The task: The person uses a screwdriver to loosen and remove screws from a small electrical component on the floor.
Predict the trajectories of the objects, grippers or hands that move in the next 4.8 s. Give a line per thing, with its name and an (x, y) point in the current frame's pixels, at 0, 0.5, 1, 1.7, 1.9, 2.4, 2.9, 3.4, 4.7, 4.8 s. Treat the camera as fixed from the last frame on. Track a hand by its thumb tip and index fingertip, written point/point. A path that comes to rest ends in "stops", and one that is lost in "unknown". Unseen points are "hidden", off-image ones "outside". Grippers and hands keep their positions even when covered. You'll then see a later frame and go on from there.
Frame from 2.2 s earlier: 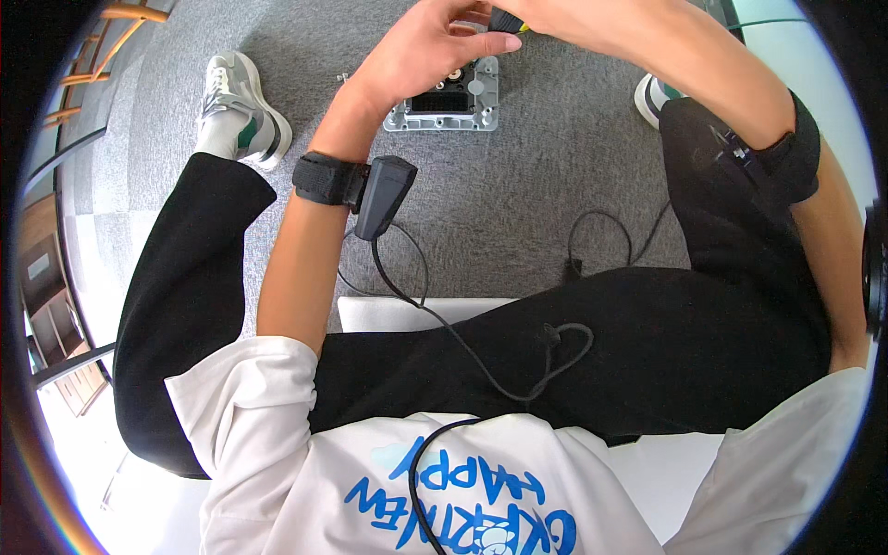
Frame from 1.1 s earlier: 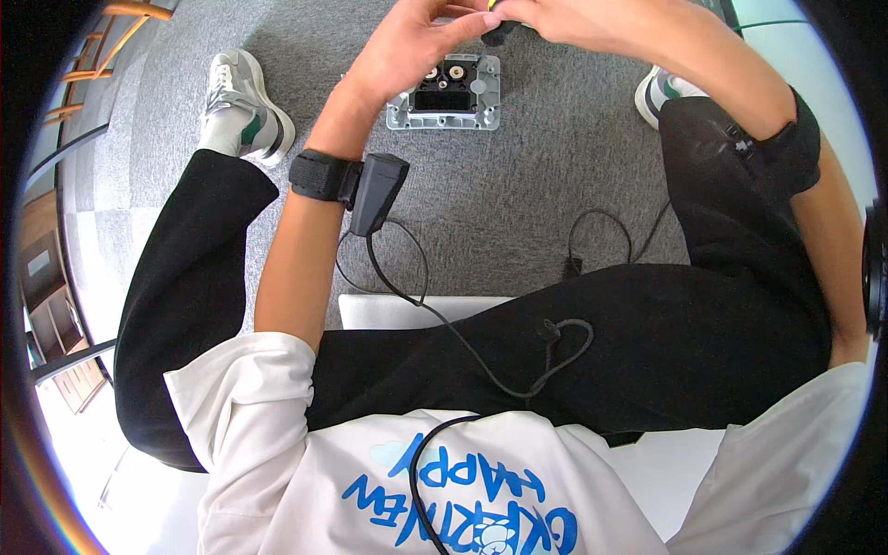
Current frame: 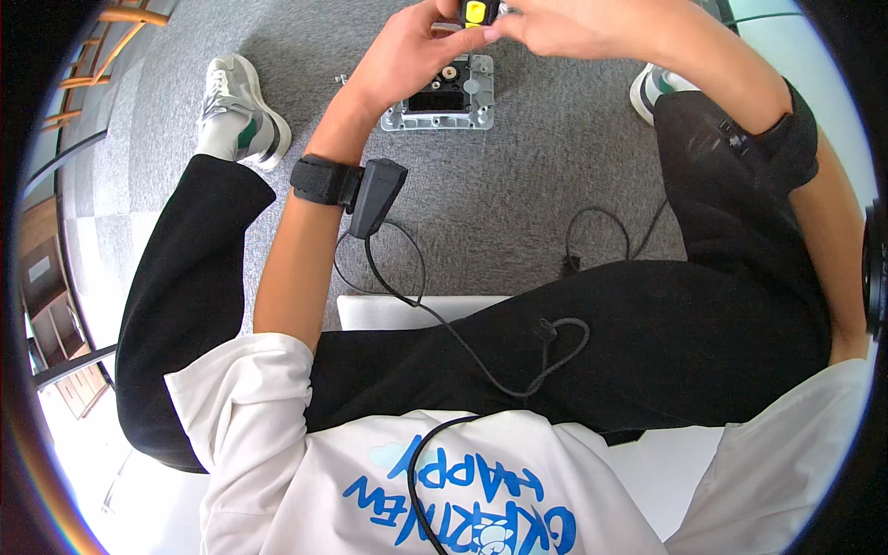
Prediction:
black and yellow screwdriver: (477, 14) (480, 16) (478, 15) (476, 7) (497, 22) (489, 32) (499, 14) outside (639, 52) (639, 54)
left hand: (476, 37)/(475, 17) (485, 34)/(484, 16) (482, 35)/(486, 14) (482, 35)/(498, 8) (510, 46)/(528, 13) (460, 39)/(465, 25) (459, 37)/(472, 18) (447, 66)/(460, 69) (465, 63)/(464, 58) (468, 65)/(466, 60)
right hand: (475, 29)/(480, 6) (485, 16)/outside (479, 27)/(479, 5) (466, 11)/outside (494, 3)/outside outside (511, 0)/outside (580, 6)/outside (646, 67)/(639, 36) (640, 74)/(639, 38)

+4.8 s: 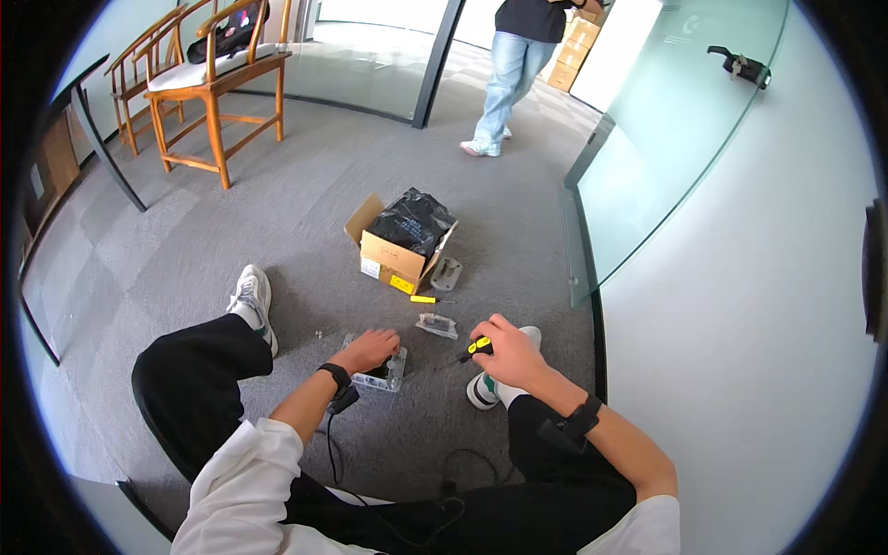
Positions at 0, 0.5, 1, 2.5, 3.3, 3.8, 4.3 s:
left hand: (394, 353)/(393, 350) (392, 349)/(390, 343) (388, 349)/(385, 340) stops

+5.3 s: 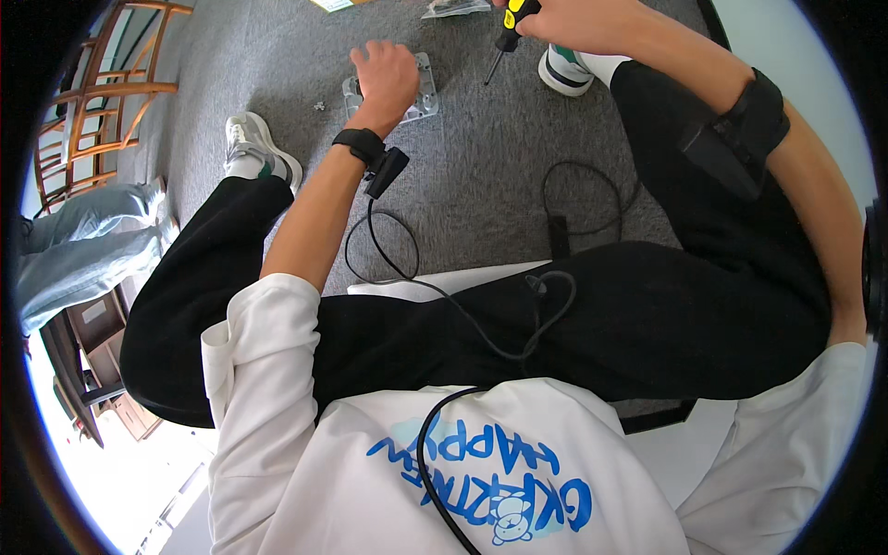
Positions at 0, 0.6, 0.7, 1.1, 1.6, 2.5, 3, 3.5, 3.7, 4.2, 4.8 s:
black and yellow screwdriver: (511, 26) (511, 30) (509, 30) (511, 28) (512, 32) (511, 33) (519, 31) (470, 40) (430, 50) (373, 83) (384, 79)
left hand: (402, 67)/(395, 61) (411, 65)/(393, 66) (411, 66)/(394, 67) (403, 63)/(393, 55) (404, 64)/(396, 58) (403, 66)/(395, 55) (388, 49)/(380, 52) (322, 65)/(338, 70) (297, 95)/(308, 96) (328, 111)/(328, 109) (336, 109)/(334, 107)
right hand: (519, 16)/(510, 4) (526, 20)/(512, 7) (527, 21)/(512, 7) (527, 23)/(515, 8) (531, 27)/(517, 11) (529, 29)/(514, 11) (530, 32)/(517, 13) (485, 35)/(459, 21) (447, 47)/(419, 36) (389, 74)/(363, 73) (398, 70)/(372, 67)

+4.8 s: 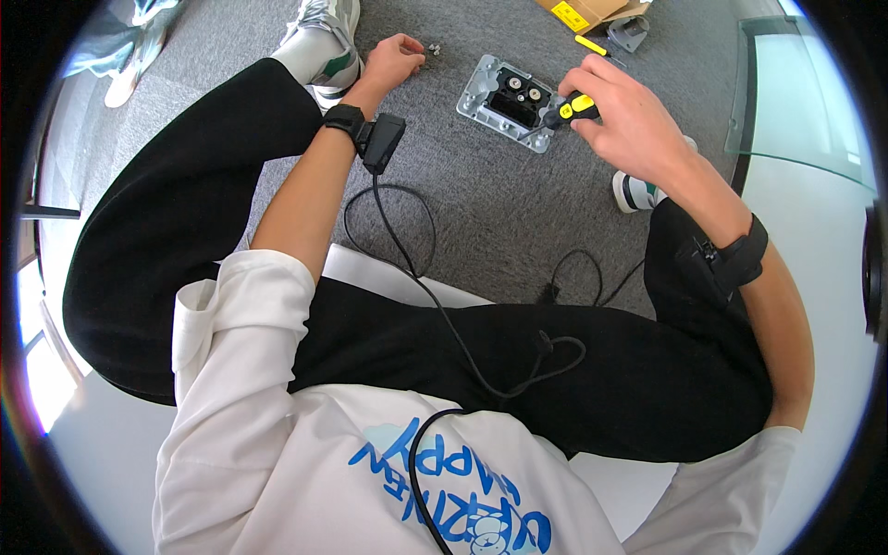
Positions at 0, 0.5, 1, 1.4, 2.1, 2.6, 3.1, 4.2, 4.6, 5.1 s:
black and yellow screwdriver: (569, 111) (573, 118) (572, 115) (574, 115) (572, 113) (573, 108) (539, 77) (536, 78) (519, 54) (526, 60)
left hand: (424, 57)/(420, 52) (425, 49)/(422, 43) (424, 51)/(418, 42) (420, 50)/(414, 38) (416, 54)/(418, 37) (413, 58)/(421, 40) (441, 57)/(442, 52) (485, 89)/(474, 95) stops
right hand: (586, 119)/(570, 94) (590, 126)/(576, 102) (591, 124)/(577, 100) (591, 123)/(577, 99) (591, 122)/(576, 97) (588, 116)/(575, 92) (544, 87)/(547, 62) (525, 51)/(562, 62) (515, 51)/(526, 41) (514, 38)/(542, 61)

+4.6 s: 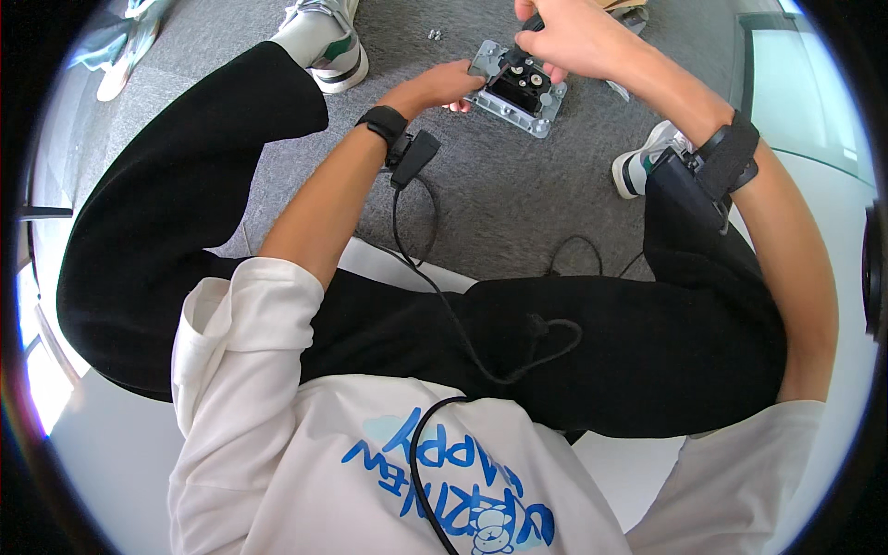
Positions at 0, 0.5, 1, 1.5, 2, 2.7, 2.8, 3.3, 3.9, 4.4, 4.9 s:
black and yellow screwdriver: (523, 42) (529, 48) (539, 41) (522, 58) (521, 62) (515, 65) (521, 72) (525, 52) (529, 31) (523, 55) (521, 33)
left hand: (484, 78)/(475, 83) (484, 78)/(473, 82) (487, 79)/(477, 82) (481, 79)/(475, 84) (479, 79)/(470, 81) (481, 77)/(473, 72) (483, 79)/(474, 76) (504, 60)/(524, 43) (500, 68)/(515, 56) (511, 68)/(525, 57) (509, 73)/(520, 62)
right hand: (520, 39)/(530, 29) (518, 26)/(545, 49) (529, 17)/(546, 28) (503, 32)/(547, 52) (498, 47)/(547, 70) (540, 73)/(512, 56) (555, 71)/(516, 62) (507, 25)/(530, 13) (521, 49)/(536, 34) (522, 40)/(548, 34) (520, 27)/(543, 25)

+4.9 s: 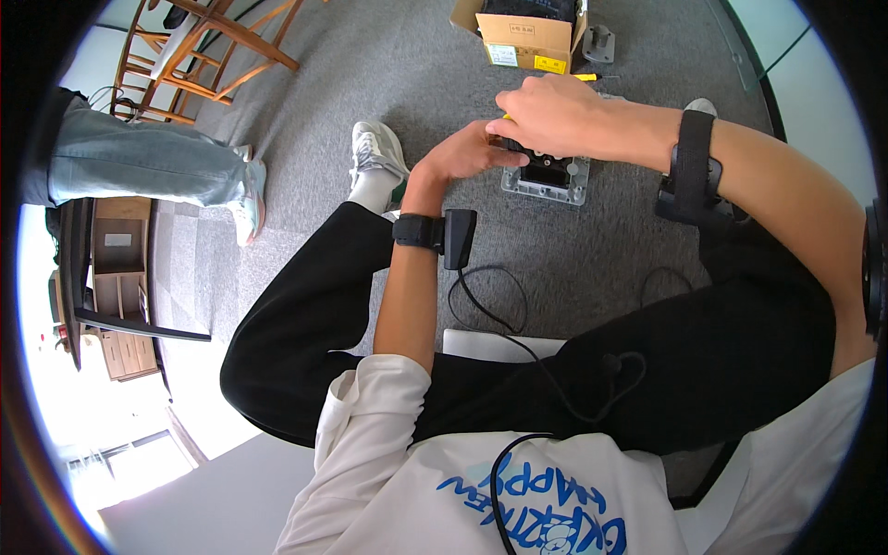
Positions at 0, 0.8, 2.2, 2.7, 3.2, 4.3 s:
black and yellow screwdriver: (509, 130) (512, 144) (506, 144) (513, 144) (526, 150) (516, 158)
right hand: (500, 132)/(518, 116) (495, 152)/(493, 129) (502, 158)/(494, 137) (508, 140)/(499, 118) (516, 142)/(525, 119) (507, 143)/(513, 118)

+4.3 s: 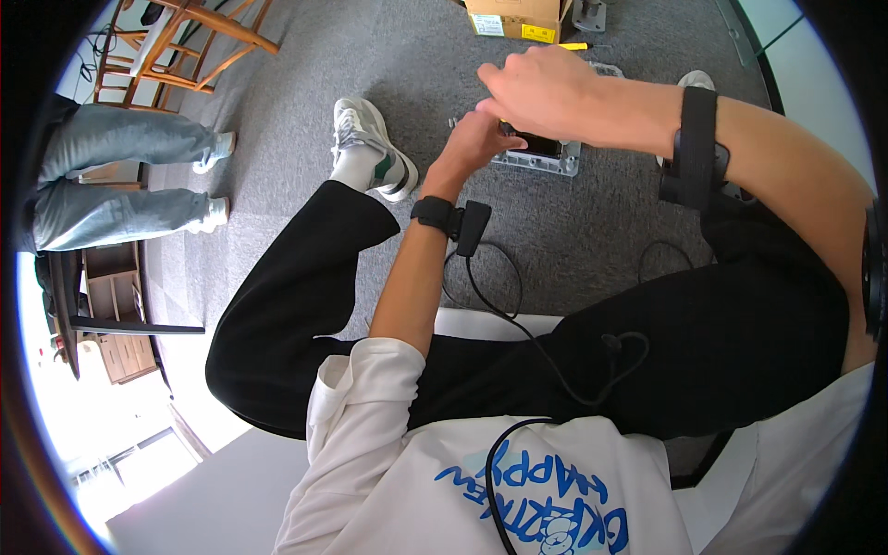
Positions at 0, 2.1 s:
black and yellow screwdriver: (505, 126) (621, 70)
left hand: (524, 141)/(514, 125) (507, 144)/(495, 142)
right hand: (495, 111)/(501, 85) (631, 37)/(659, 47)

